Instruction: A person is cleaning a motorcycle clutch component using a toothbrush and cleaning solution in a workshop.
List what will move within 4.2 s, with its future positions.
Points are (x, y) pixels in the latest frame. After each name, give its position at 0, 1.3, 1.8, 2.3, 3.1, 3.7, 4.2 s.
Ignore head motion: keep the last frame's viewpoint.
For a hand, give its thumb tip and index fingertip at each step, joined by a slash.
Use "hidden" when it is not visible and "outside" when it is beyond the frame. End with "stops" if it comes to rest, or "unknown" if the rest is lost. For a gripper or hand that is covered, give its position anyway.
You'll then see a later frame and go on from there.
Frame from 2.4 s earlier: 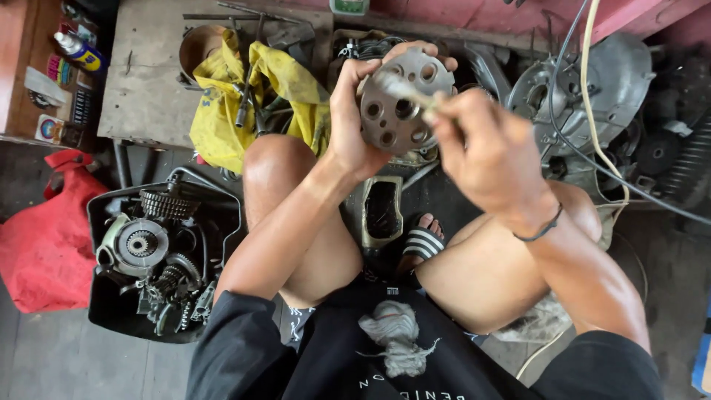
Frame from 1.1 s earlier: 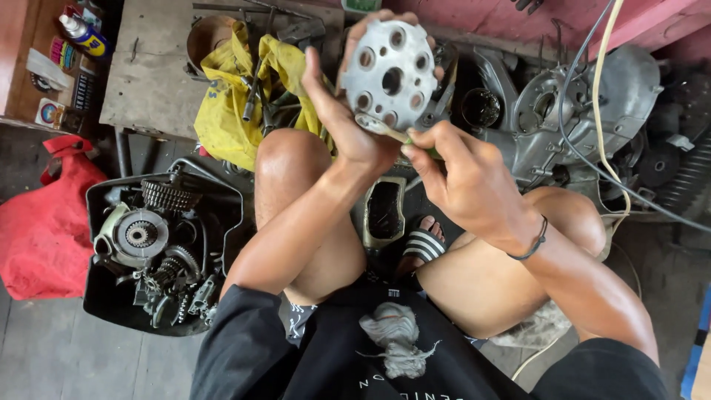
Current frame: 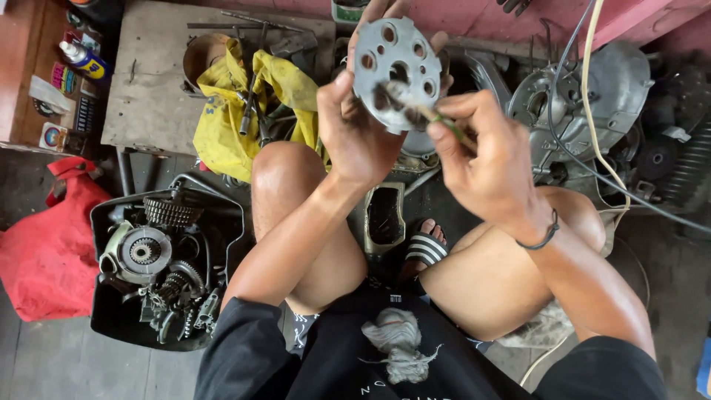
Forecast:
round metal clutch plate with holes: (397, 73) (372, 78) (374, 86) (379, 89) (381, 94) stops
green and white toothbrush: (433, 116) (450, 103) (451, 103) (456, 96) (444, 103) (460, 90) (463, 85)
left hand: (344, 76)/outside (323, 43)/(382, 14) (333, 44)/(394, 26) (337, 45)/(401, 32) (345, 51)/(403, 39) stops
right hand: (429, 125)/(447, 110) (449, 117)/(459, 109) (456, 116)/(464, 115) (462, 111)/(469, 112) (463, 106)/(467, 108) stops

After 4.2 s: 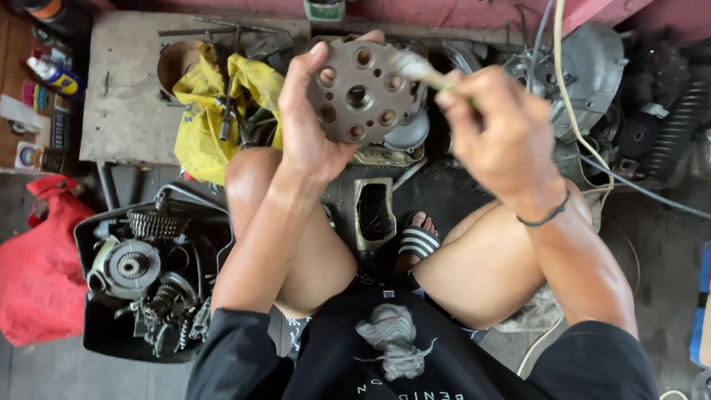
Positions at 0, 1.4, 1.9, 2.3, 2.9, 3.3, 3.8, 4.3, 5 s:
round metal clutch plate with holes: (360, 93) (356, 91) (357, 90) (362, 92) (364, 92) (362, 93) (370, 98) (388, 107) (395, 107)
green and white toothbrush: (440, 81) (423, 105) (437, 88) (426, 99) (440, 86) (434, 86) (425, 88) (424, 88) (421, 93)
left hand: (314, 52)/(374, 37) (313, 50)/(375, 31) (313, 50)/(375, 32) (320, 51)/(382, 35) (321, 51)/(384, 36) (320, 54)/(381, 38) (326, 60)/(383, 48) (344, 69)/(386, 70) (341, 68)/(395, 58)
right hand: (442, 98)/(446, 103) (439, 112)/(445, 111) (444, 102)/(449, 105) (441, 105)/(449, 102) (448, 98)/(455, 94) (441, 98)/(447, 99) (432, 102)/(436, 106) stops

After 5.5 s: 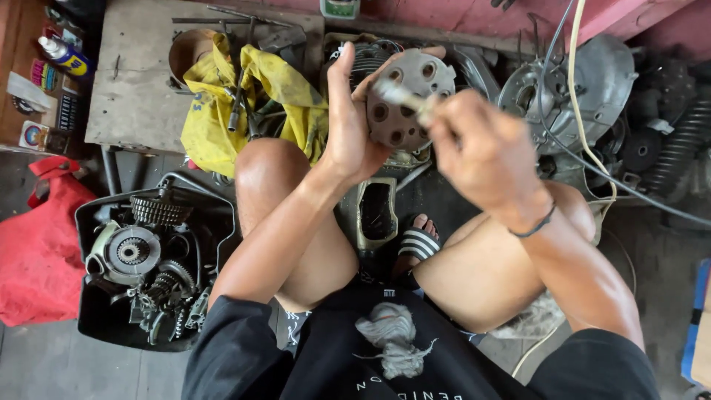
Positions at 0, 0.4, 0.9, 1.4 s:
green and white toothbrush: (420, 106) (414, 119) (414, 117) (421, 108)
left hand: (341, 55)/(421, 56) (342, 55)/(440, 61) (336, 54)/(431, 59) (338, 51)/(439, 57)

